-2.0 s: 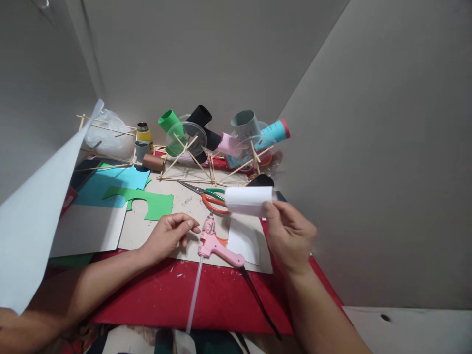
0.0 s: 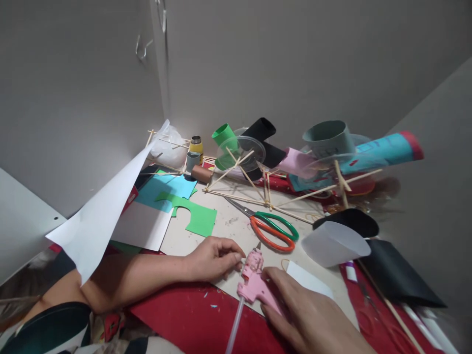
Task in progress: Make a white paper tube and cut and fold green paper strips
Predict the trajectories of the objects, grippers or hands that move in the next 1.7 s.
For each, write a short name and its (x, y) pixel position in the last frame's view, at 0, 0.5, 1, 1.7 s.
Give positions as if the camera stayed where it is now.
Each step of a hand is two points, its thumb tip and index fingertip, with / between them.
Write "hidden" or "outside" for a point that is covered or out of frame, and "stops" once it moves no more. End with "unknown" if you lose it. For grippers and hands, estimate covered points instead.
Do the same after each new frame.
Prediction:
pink hot glue gun: (260, 288) (386, 264) (330, 276) (276, 280)
green paper scrap with curved cutouts: (190, 209) (190, 209) (192, 214) (201, 212)
left hand: (245, 259)/(243, 263) (227, 228)/(229, 229) (200, 220)/(202, 203) (217, 202)/(216, 196)
right hand: (269, 299)/(260, 279) (336, 271)/(309, 261) (293, 274)/(281, 273) (264, 297)/(254, 284)

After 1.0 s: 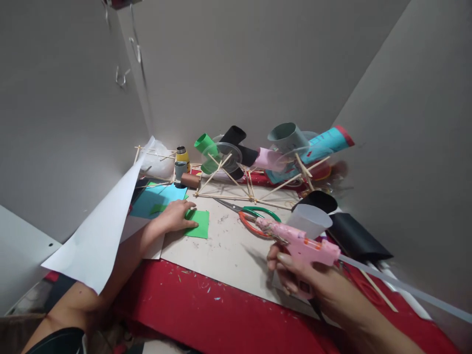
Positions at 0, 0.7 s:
pink hot glue gun: (304, 248) (267, 262)
green paper scrap with curved cutouts: (188, 219) (197, 215)
left hand: (196, 224)/(196, 208) (209, 204)/(207, 200)
right hand: (277, 252)/(270, 256) (259, 278)/(251, 270)

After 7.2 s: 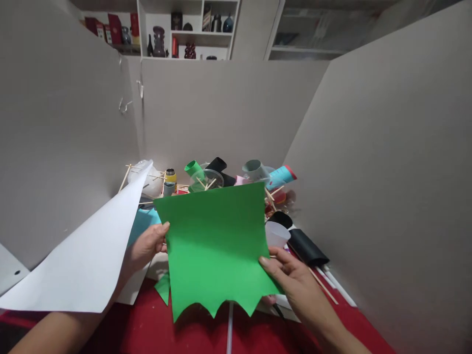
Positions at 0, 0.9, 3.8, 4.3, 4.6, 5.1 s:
large green sheet with scalloped edge: (218, 248) (222, 273) (264, 251) (251, 256) (234, 266) (228, 269)
stack of blue and white paper sheets: (142, 231) (142, 231) (137, 220) (150, 237) (150, 233) (150, 233)
right hand: (258, 257)/(253, 255) (249, 259)/(244, 259) (271, 239)/(273, 238) (262, 248)/(259, 243) (255, 250)/(248, 247) (250, 260)/(244, 262)

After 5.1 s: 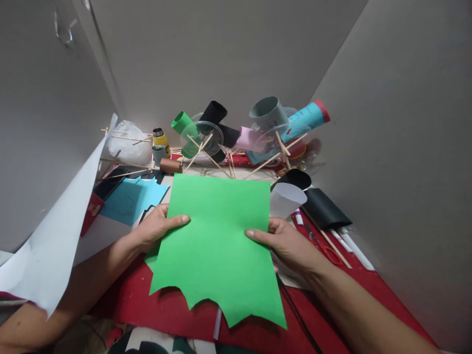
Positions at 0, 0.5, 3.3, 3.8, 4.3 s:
large green sheet with scalloped edge: (218, 244) (211, 253) hidden hidden (272, 198)
stack of blue and white paper sheets: (119, 213) (119, 213) hidden hidden (106, 209)
right hand: (245, 233)/(238, 232) (242, 241)/(244, 245) unknown

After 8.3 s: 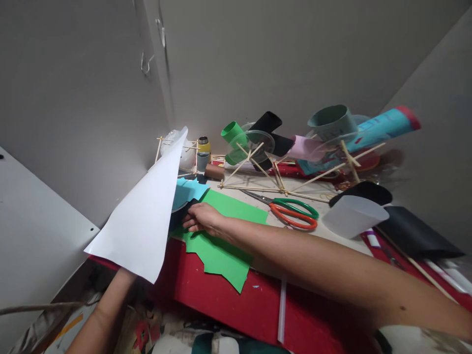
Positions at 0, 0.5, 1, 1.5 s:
black paper sheet: hidden (184, 202) (186, 197) (183, 192)
right hand: (181, 209)/(180, 213) (181, 208)/(180, 211) (181, 211)/(181, 213) (187, 204)/(187, 205)

